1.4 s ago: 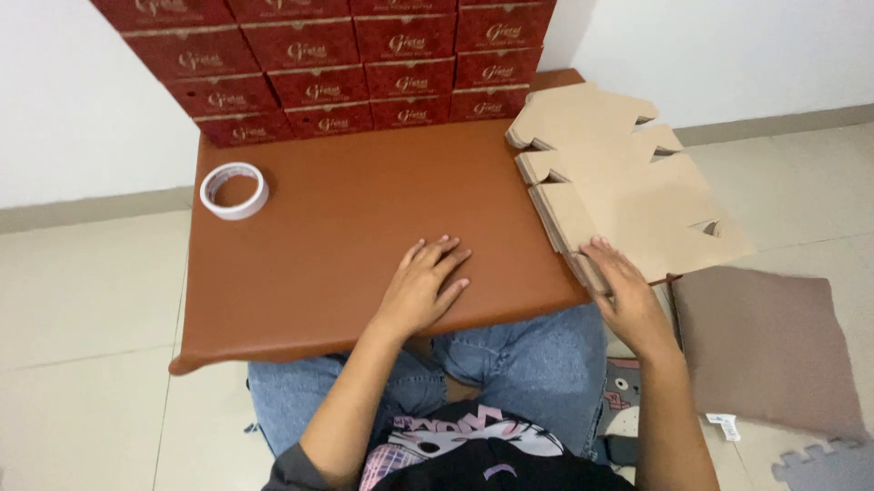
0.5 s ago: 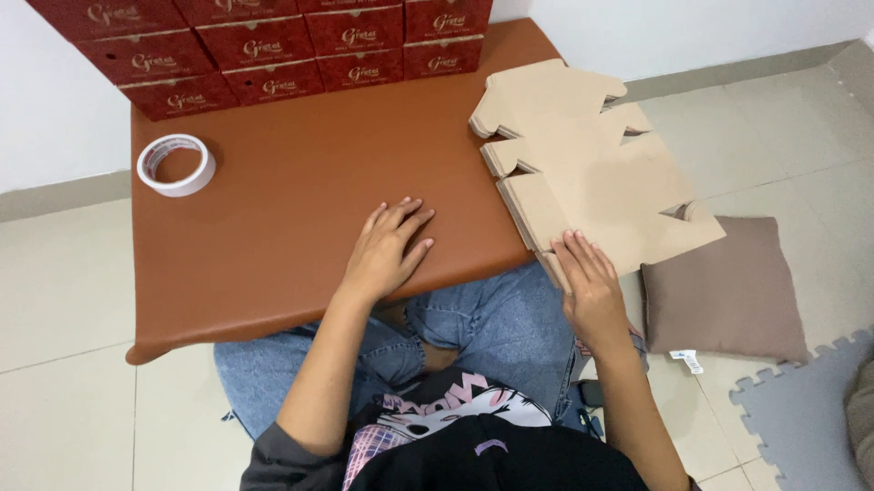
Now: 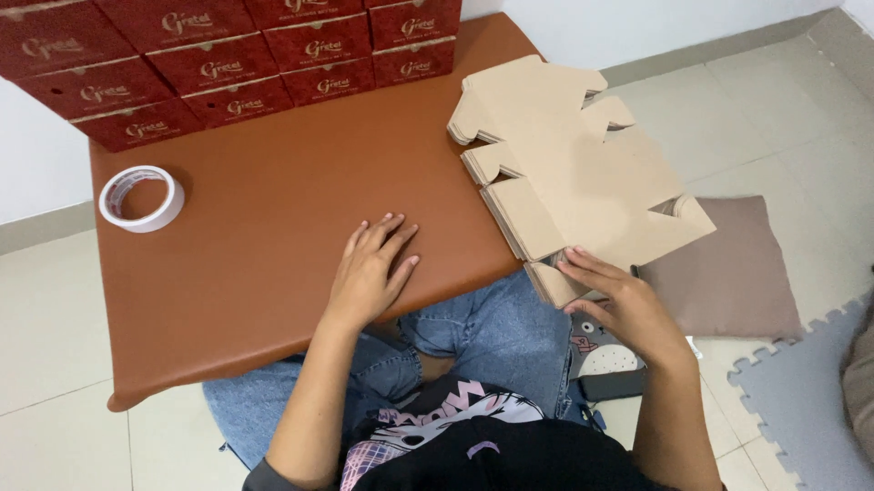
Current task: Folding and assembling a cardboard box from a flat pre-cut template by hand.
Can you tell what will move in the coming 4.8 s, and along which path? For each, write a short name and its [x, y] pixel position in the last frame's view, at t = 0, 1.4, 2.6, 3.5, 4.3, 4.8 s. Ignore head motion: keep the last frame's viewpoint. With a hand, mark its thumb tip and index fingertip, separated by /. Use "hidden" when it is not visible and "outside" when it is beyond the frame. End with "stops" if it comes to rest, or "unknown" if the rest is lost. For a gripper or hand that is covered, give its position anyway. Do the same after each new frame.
red and tan cardboard box template: [576, 177] [468, 212] [262, 268] [274, 235] [282, 220] [290, 208]
left hand: [414, 260]/[417, 231] [361, 281]/[348, 243] [251, 285]/[289, 258] [345, 357]/[347, 327] [356, 313]/[343, 270] [357, 319]/[335, 270]
right hand: [568, 309]/[559, 268] [434, 321]/[423, 318] [365, 373]/[316, 348] [402, 327]/[372, 314] [412, 293]/[411, 248] [387, 309]/[395, 253]

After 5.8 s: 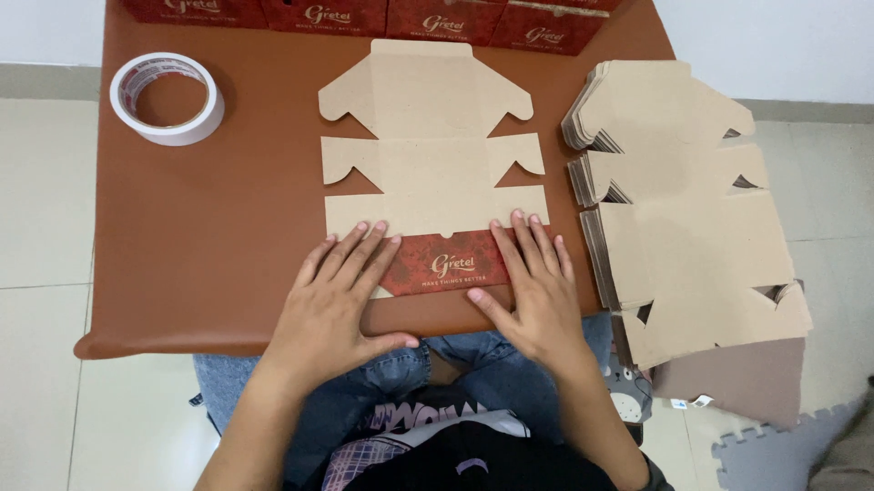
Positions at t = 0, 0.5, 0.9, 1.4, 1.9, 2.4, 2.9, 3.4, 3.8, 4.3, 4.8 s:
red and tan cardboard box template: [433, 181] [426, 258] [429, 230] [414, 222] [414, 221] [414, 221] [418, 226] [419, 225] [425, 226] [447, 235] [425, 277]
left hand: [415, 347]/[398, 239] [312, 371]/[355, 334] [332, 257]/[323, 246] [329, 246]/[290, 184] [349, 255]/[339, 204] [349, 255]/[338, 203] [343, 268]/[324, 205] [361, 263]/[334, 210] [370, 241]/[320, 141] [319, 239]/[341, 223] [348, 312]/[359, 293]
right hand: [469, 295]/[494, 224] [551, 351]/[516, 317] [518, 249]/[542, 212] [500, 239]/[529, 186] [347, 281]/[348, 219] [456, 231]/[468, 179] [381, 259]/[389, 201] [455, 240]/[466, 188] [476, 223]/[508, 160] [552, 243]/[535, 225] [518, 305]/[490, 288]

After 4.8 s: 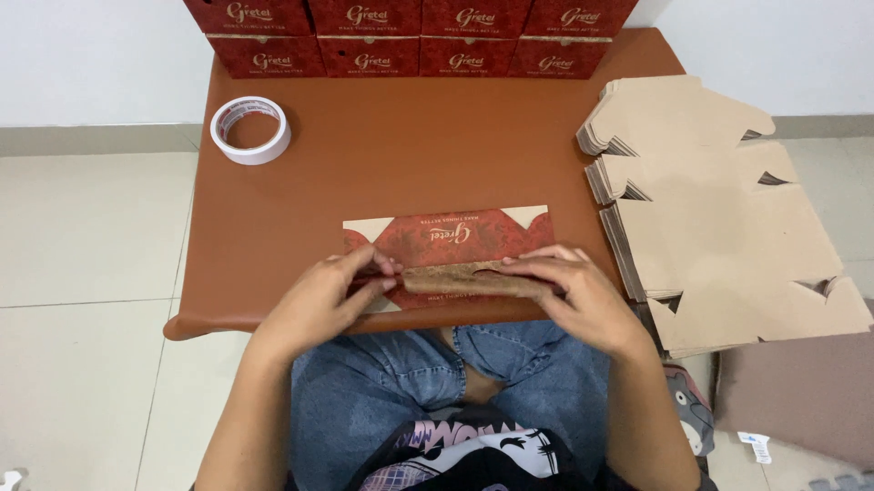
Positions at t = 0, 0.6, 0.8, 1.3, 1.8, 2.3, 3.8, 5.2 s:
red and tan cardboard box template: [448, 263] [449, 245] [446, 248] [446, 247] [448, 244] [450, 245] [440, 246] [449, 248]
left hand: [381, 292]/[390, 277] [383, 253]/[399, 199] [383, 259]/[390, 219] [371, 257]/[372, 208] [418, 232]/[390, 171] [426, 223]/[415, 187] [449, 258]/[448, 209] [416, 259]/[351, 218]
right hand: [536, 290]/[509, 275] [507, 234]/[505, 195] [461, 270]/[479, 219] [379, 294]/[394, 233] [491, 229]/[497, 184] [474, 215]/[470, 177] [491, 237]/[489, 200] [480, 306]/[489, 250]

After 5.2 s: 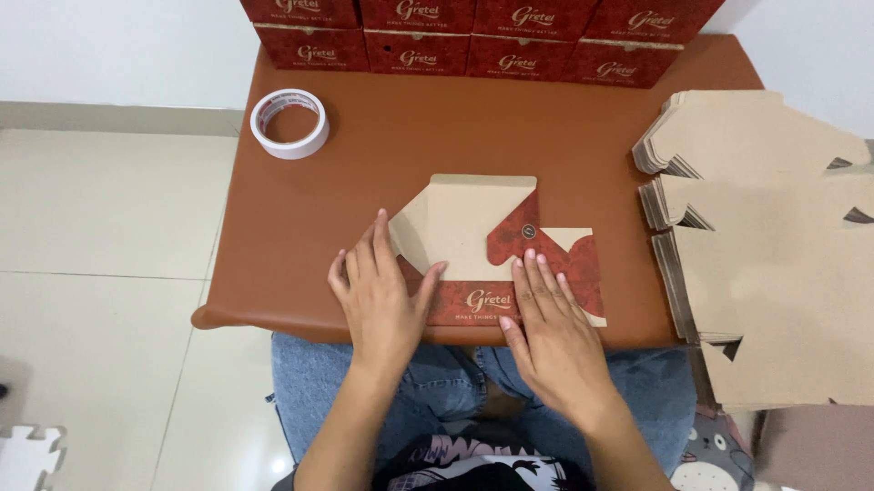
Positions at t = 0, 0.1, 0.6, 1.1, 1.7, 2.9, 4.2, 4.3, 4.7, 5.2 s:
red and tan cardboard box template: [478, 256] [481, 254] [490, 256] [488, 256] [492, 223] [477, 218] [470, 222] [469, 219] [478, 218] [482, 213]
left hand: [442, 264]/[379, 217] [426, 264]/[396, 212] [479, 293]/[451, 227] [473, 275]/[442, 213] [459, 232]/[440, 148] [468, 228]/[473, 223] [459, 234]/[377, 184] [455, 231]/[372, 180] [446, 234]/[436, 175] [466, 223]/[456, 170]
right hand: [505, 319]/[520, 261] [506, 320]/[522, 260] [505, 319]/[524, 258] [506, 320]/[519, 261] [557, 244]/[540, 214] [509, 247]/[516, 212] [489, 269]/[518, 220] [491, 278]/[521, 227] [491, 277]/[523, 219] [496, 276]/[520, 220]

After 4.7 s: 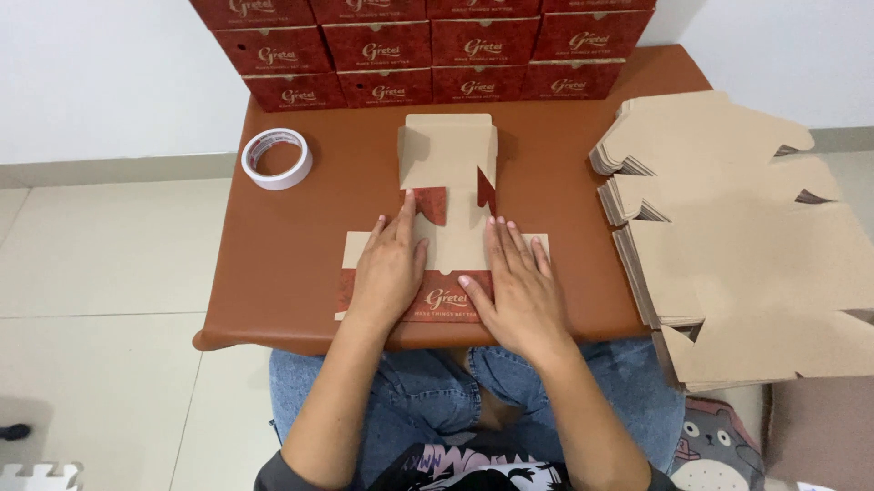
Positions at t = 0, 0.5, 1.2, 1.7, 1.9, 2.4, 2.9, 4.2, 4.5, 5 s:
red and tan cardboard box template: [448, 226] [452, 222] [442, 223] [447, 248] [451, 246] [443, 244] [438, 243] [442, 245] [443, 242] [453, 240]
left hand: [421, 244]/[407, 191] [438, 232]/[427, 185] [420, 273]/[377, 213] [395, 366]/[403, 349] [437, 399]/[416, 336] [454, 355]/[438, 302] [449, 346]/[459, 284] [415, 341]/[409, 293] [442, 334]/[412, 276] [457, 314]/[412, 242]
right hand: [463, 280]/[491, 224] [468, 279]/[487, 225] [501, 298]/[521, 245] [549, 352]/[537, 337] [524, 397]/[536, 362] [515, 323]/[544, 271] [466, 333]/[479, 281] [500, 329]/[541, 267] [505, 323]/[543, 260] [495, 326]/[541, 255]

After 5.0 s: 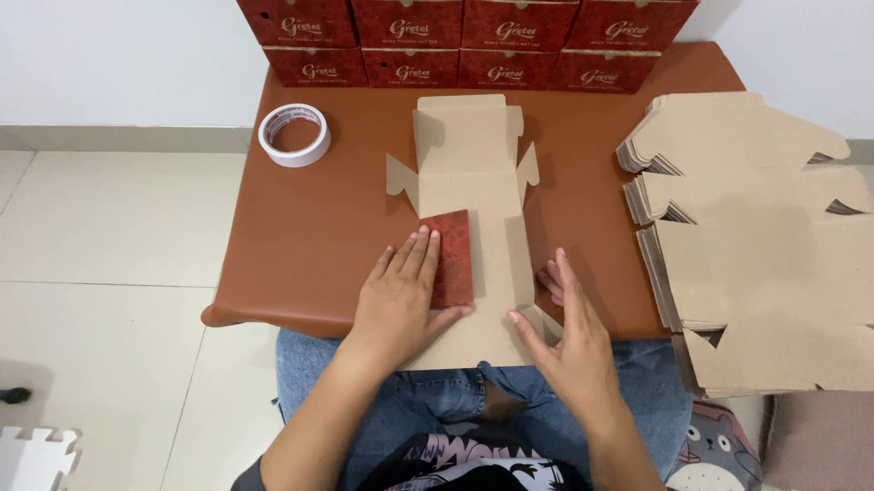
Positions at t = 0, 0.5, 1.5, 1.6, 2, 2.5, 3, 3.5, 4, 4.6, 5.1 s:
red and tan cardboard box template: [471, 232] [464, 219] [471, 212] [470, 212] [468, 210] [468, 211] [473, 210] [472, 211] [474, 211] [476, 213] [463, 218]
left hand: [471, 308]/[428, 232] [424, 278]/[396, 251] [496, 336]/[501, 302] [494, 334]/[499, 303] [485, 335]/[479, 296] [479, 338]/[473, 292] [404, 352]/[353, 322] [418, 367]/[360, 326] [461, 359]/[444, 313] [473, 352]/[462, 294] [460, 351]/[373, 297]
right hand: [510, 322]/[561, 251] [523, 304]/[561, 250] [591, 317]/[626, 272] [549, 340]/[575, 286] [501, 353]/[509, 308] [506, 358]/[503, 330] [526, 341]/[539, 302] [539, 334]/[564, 303] [540, 335]/[564, 295] [546, 335]/[572, 301] [544, 336]/[585, 292]

